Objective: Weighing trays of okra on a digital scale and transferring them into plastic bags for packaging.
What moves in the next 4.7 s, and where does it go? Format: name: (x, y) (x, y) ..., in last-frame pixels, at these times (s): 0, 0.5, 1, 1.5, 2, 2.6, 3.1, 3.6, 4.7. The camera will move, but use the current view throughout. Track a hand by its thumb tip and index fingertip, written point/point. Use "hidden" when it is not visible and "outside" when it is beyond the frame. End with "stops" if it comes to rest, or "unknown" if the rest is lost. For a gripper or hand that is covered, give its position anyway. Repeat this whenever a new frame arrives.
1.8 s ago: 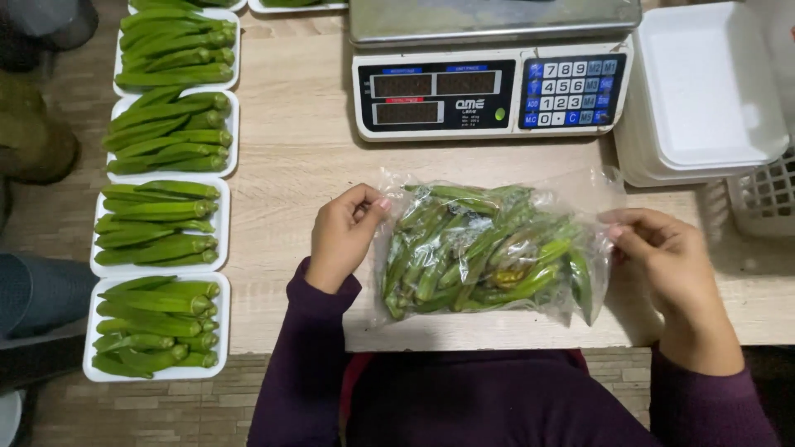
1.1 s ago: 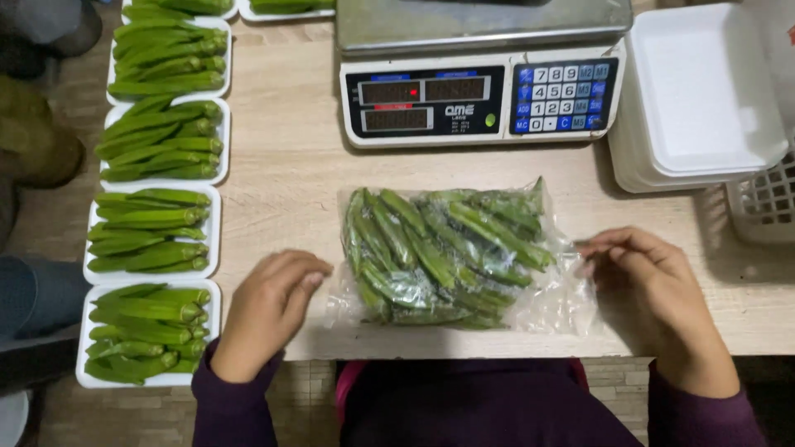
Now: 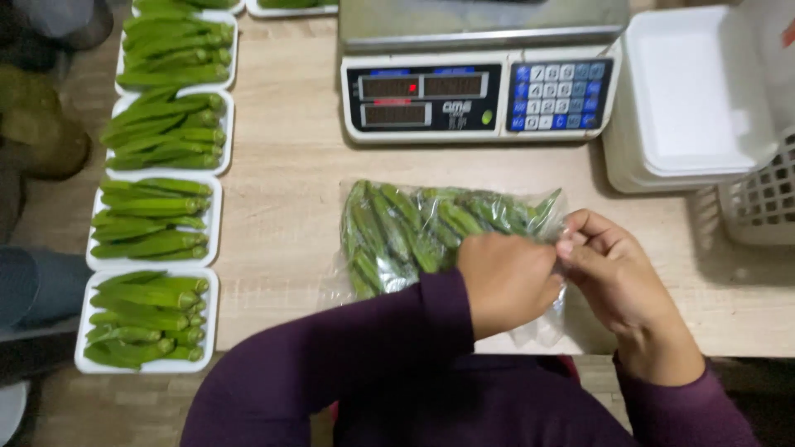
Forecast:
clear plastic bag of okra: (441, 242) (438, 239) (441, 244) (434, 246) (433, 252) (421, 258) (425, 259) (439, 255) (428, 285)
left hand: (562, 279)/(535, 279) (549, 257)/(529, 275) (506, 240)/(474, 258) (527, 260)/(482, 278) (461, 254)/(433, 282) (395, 211)/(357, 248) (440, 207)/(402, 222) (440, 231)/(413, 247) (496, 252)/(472, 256)
right hand: (560, 246)/(564, 237) (550, 258)/(543, 253) (554, 252)/(555, 243) (512, 262)/(520, 268) (542, 240)/(558, 251) (523, 180)/(553, 188) (568, 192)/(556, 174) (530, 239)/(522, 218) (532, 288)/(543, 301)

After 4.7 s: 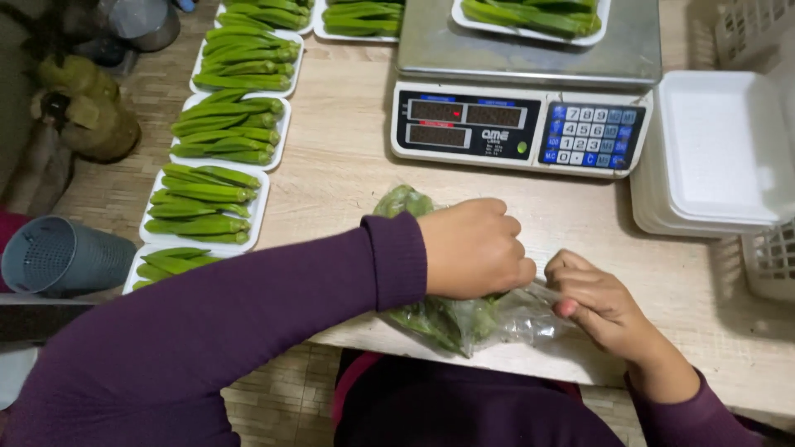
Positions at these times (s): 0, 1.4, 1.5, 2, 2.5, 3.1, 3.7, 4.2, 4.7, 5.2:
clear plastic bag of okra: (453, 292) (441, 273) (440, 271) (444, 250) (460, 232) (466, 249) (466, 247) (485, 244) stops
left hand: (523, 267)/(499, 269) (460, 194)/(425, 224) (469, 204)/(436, 234) (428, 315)/(397, 325) (453, 434)/(539, 393) (497, 216)/(472, 210) (459, 188)/(459, 204) (439, 138)/(445, 157) (437, 166)/(432, 145) (406, 213)/(402, 178)
right hand: (554, 306)/(563, 322) (519, 254)/(514, 198) (499, 242)/(490, 211) (541, 189)/(541, 198) (590, 189)/(590, 146) (545, 356)/(527, 339) (592, 397)/(618, 394) (627, 420)/(613, 428) (616, 315)/(696, 283) (582, 342)/(590, 325)

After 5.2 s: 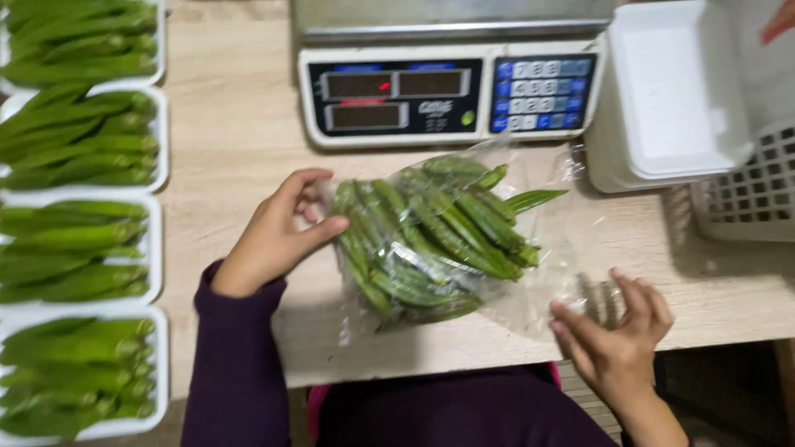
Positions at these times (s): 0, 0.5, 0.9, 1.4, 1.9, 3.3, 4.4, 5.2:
okra pod: (534, 199) (534, 199) (534, 199) (519, 194) (548, 208) outside hidden hidden
okra pod: hidden hidden hidden hidden hidden hidden (493, 187) (546, 194)
left hand: (344, 223)/(331, 177) (328, 204)/(330, 181) (411, 252)/(401, 282) (298, 230)/(265, 215) (265, 195)/(222, 175) (288, 183)/(263, 160) (277, 180)/(246, 158) (271, 178)/(241, 159)
right hand: (553, 322)/(560, 305) (575, 318)/(581, 300) (662, 281)/(676, 281) (563, 194)/(526, 178) (567, 222)/(573, 196) outside (486, 230)/(498, 202) (543, 168)/(558, 185)

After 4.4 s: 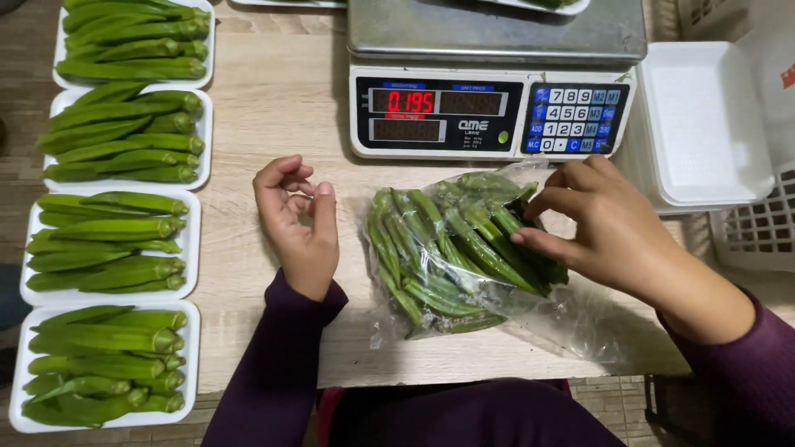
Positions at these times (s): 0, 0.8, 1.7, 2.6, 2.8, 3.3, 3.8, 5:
okra pod: (527, 205) (577, 215) (642, 38) outside outside outside outside hidden
right hand: (519, 245)/(530, 219) (575, 189)/(589, 207) (658, 10)/(659, 24) outside outside outside outside (709, 220)/(701, 175)

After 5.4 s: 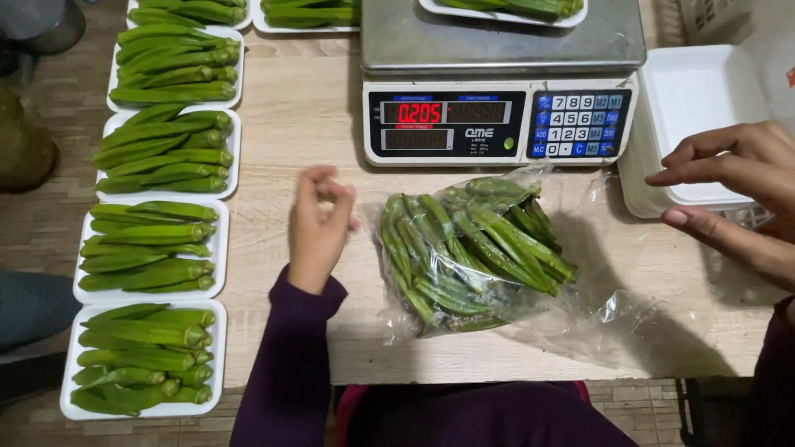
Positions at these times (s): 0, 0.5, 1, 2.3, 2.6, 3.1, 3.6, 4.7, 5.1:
clear plastic bag of okra: (472, 253) (508, 260) (498, 261) stops
white foam tray of okra: (503, 9) (503, 9) outside (299, 108) (299, 115) (290, 124) (291, 123) (280, 124) (260, 126)
digital scale: (502, 77) (502, 77) (502, 77) (502, 77) (502, 77) (502, 77) (502, 77) (502, 77) (496, 39)
stack of white foam trays: (696, 127) (696, 127) (696, 127) (696, 127) (696, 127) (696, 127) (702, 144) (712, 268) (712, 268)
left hand: (351, 192)/(337, 177) (426, 247)/(422, 206) (397, 206)/(394, 184) (254, 170)/(268, 149) (259, 168)/(275, 157) (260, 176)/(270, 167) (259, 175)/(270, 166) (245, 181)/(251, 167) (224, 177)/(233, 168)
right hand: (669, 216)/(658, 178) (633, 56)/(623, 32) outside (380, 117)/(379, 106) (381, 124)/(381, 113) (676, 5)/outside outside (662, 84)/(672, 54) (355, 131)/(360, 103)

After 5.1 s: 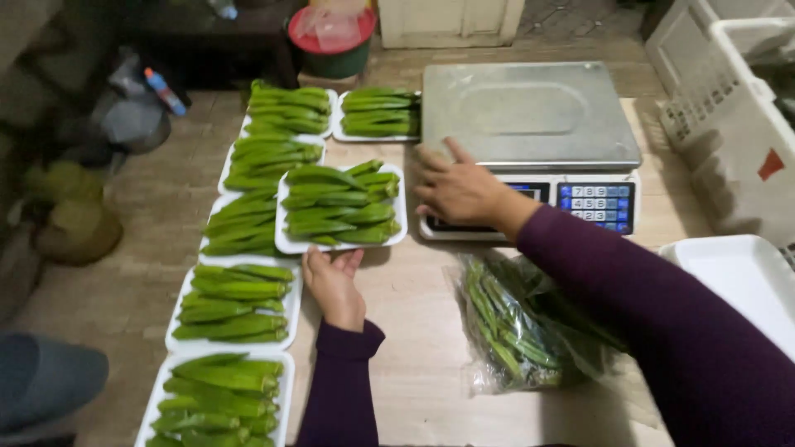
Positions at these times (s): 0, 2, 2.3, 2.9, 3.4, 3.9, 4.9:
clear plastic bag of okra: (522, 325) (522, 325) (522, 325) (536, 310) (519, 306) (513, 305) (511, 300)
white foam tray of okra: (340, 207) (372, 170) stops
digital scale: (528, 149) (571, 163) stops
stack of white foam trays: (739, 286) (701, 325) (719, 327) (712, 312) stops
empty white foam tray: hidden (710, 324) (732, 331) (663, 229) (586, 113) (554, 106) hidden
left hand: (311, 245)/(313, 239) (355, 204)/(347, 203) (367, 214)/(350, 211) (454, 273)/(454, 275) (431, 263)/(428, 276) (431, 262)/(432, 269) (434, 274)/(437, 268)
right hand: (417, 212)/(420, 192) (722, 426)/(727, 383) (787, 417)/(780, 390) unknown

